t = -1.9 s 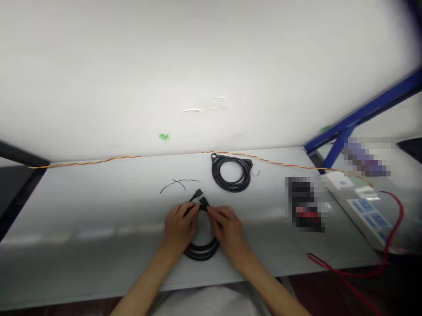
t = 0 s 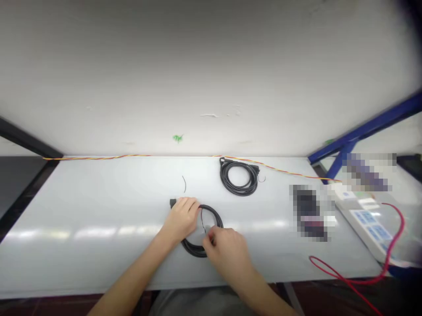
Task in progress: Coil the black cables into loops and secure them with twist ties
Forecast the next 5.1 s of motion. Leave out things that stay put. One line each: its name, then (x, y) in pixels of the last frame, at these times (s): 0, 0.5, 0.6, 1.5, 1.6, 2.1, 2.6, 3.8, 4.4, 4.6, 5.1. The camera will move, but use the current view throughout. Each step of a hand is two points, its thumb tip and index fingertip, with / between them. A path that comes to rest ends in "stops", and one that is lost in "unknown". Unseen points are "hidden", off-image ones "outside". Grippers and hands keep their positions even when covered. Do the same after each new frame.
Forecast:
long black twist tie: (204, 226) (206, 219) (206, 218) (205, 197) (204, 197) (201, 203) (202, 203) (205, 199) (203, 200) (202, 200) (202, 205)
right hand: (211, 236)/(210, 245) (214, 237)/(211, 239) (219, 229)/(216, 234) (208, 198)/(203, 199) (208, 199)/(201, 198) (200, 196)/(200, 199) (202, 190)/(201, 191) (207, 200)/(207, 198) (209, 209)/(202, 205) (206, 215)/(201, 206) (208, 213)/(202, 209)

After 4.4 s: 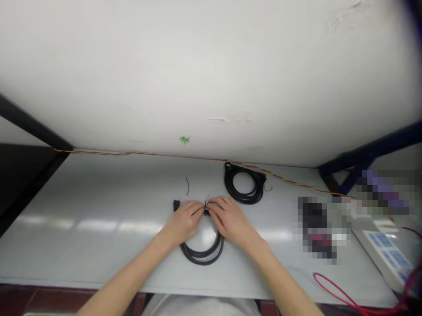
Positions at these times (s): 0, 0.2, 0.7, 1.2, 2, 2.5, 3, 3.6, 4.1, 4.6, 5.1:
long black twist tie: (206, 205) (205, 205) (205, 210) (206, 213) (205, 212) (206, 213) (206, 212) stops
right hand: (211, 214)/(204, 210) (208, 219)/(203, 211) (210, 218)/(204, 213) (213, 222)/(203, 212) (209, 217)/(208, 215) (211, 217)/(208, 218) (209, 218)/(209, 218) (214, 218)/(207, 219) (213, 216)/(208, 217) (212, 218)/(209, 217) (213, 209)/(214, 213)

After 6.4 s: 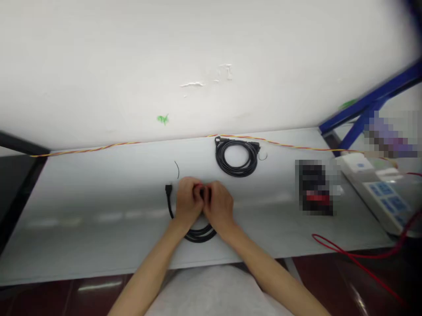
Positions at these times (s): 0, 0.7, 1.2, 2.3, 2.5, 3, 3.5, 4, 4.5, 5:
left hand: (197, 186)/(202, 189) (199, 194)/(204, 199) (199, 199)/(205, 202) (195, 194)/(202, 192) (192, 194)/(200, 193) (191, 193)/(196, 192) (193, 190)/(195, 194) (196, 198)/(200, 195) (203, 194)/(205, 193) (199, 194)/(204, 192)
right hand: (208, 189)/(206, 194) (210, 187)/(208, 190) (212, 188)/(209, 190) (206, 188)/(207, 192) (204, 189)/(205, 193) (201, 197)/(197, 193) (203, 196)/(198, 194) (206, 198)/(202, 201) (207, 199)/(201, 200) (207, 199)/(203, 194)

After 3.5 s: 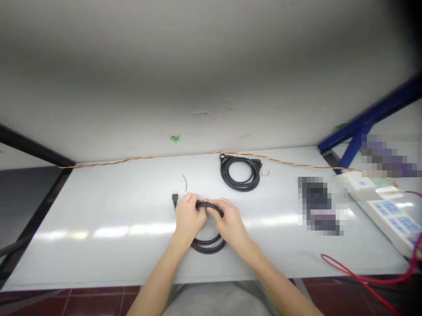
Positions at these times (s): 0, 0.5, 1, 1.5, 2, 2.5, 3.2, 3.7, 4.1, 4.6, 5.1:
black coiled cable: (207, 226) (205, 229) (205, 229) (203, 231) (205, 234) (220, 232) (218, 232) (220, 232) (220, 232) (219, 236) (219, 237)
left hand: (201, 202)/(202, 206) (204, 210)/(208, 207) (210, 206)/(212, 206) (207, 206)/(211, 204) (188, 234)/(178, 222) (220, 252)/(209, 226) (201, 224)/(195, 208) (209, 215)/(208, 207) (210, 216)/(210, 207) (213, 219)/(217, 215) (214, 220)/(225, 207)
right hand: (211, 208)/(206, 206) (213, 211)/(209, 214) (214, 211)/(208, 212) (214, 211)/(210, 206) (215, 216)/(213, 213) (235, 216)/(232, 211) (218, 260)/(217, 260) (220, 263)/(221, 263) (227, 215)/(223, 206) (225, 218)/(220, 208) (225, 219)/(228, 200)

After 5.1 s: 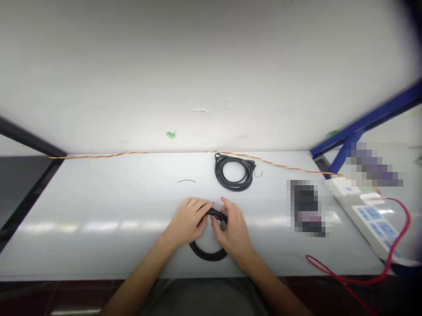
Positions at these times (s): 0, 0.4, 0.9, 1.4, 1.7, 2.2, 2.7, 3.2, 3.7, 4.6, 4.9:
black coiled cable: (209, 234) (208, 235) (211, 235) (213, 241) (214, 241) (215, 243) (216, 247) (215, 247) (215, 246) (215, 251) (215, 252)
long black twist tie: hidden hidden hidden (228, 220) (223, 227) (223, 229) (226, 226) (235, 225) (223, 223) (229, 242) (223, 247)
left hand: (205, 217)/(217, 206) (203, 216)/(209, 208) (204, 216)/(211, 208) (203, 218)/(215, 209) (204, 220)/(217, 208) (209, 221)/(215, 214) (207, 226)/(216, 219) (210, 225)/(216, 219) (210, 225)/(216, 218) (206, 229)/(216, 222) (206, 230)/(216, 223)
right hand: (216, 217)/(220, 199) (218, 217)/(217, 203) (221, 217)/(220, 214) (234, 226)/(229, 231) (228, 235)/(225, 239) (233, 225)/(228, 225) (225, 227)/(232, 234) (227, 221)/(222, 218) (222, 231)/(226, 221) (222, 225)/(220, 228) (226, 234)/(223, 231)

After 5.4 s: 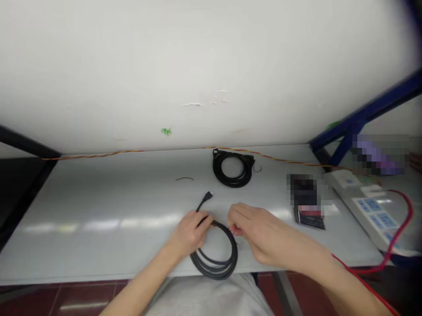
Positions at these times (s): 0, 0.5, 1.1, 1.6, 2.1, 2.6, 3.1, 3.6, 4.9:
black coiled cable: (214, 248) (213, 243) (214, 235) (219, 223) (209, 237) (208, 233) (204, 225) (210, 226) (201, 224)
long black twist tie: (239, 239) (296, 234) stops
left hand: (209, 225)/(215, 219) (214, 221)/(217, 216) (207, 230)/(203, 211) (207, 220)/(203, 208) (203, 218)/(210, 212) (199, 214)/(204, 211) (197, 198)/(191, 210) (190, 195)/(194, 207) (192, 203)/(195, 197)
right hand: (247, 231)/(236, 236) (255, 203)/(253, 196) (226, 217)/(220, 211) (229, 205)/(223, 200) (211, 216)/(205, 213) (215, 213)/(213, 208) (216, 206)/(209, 212) (210, 199)/(210, 209) (215, 210)/(211, 201)

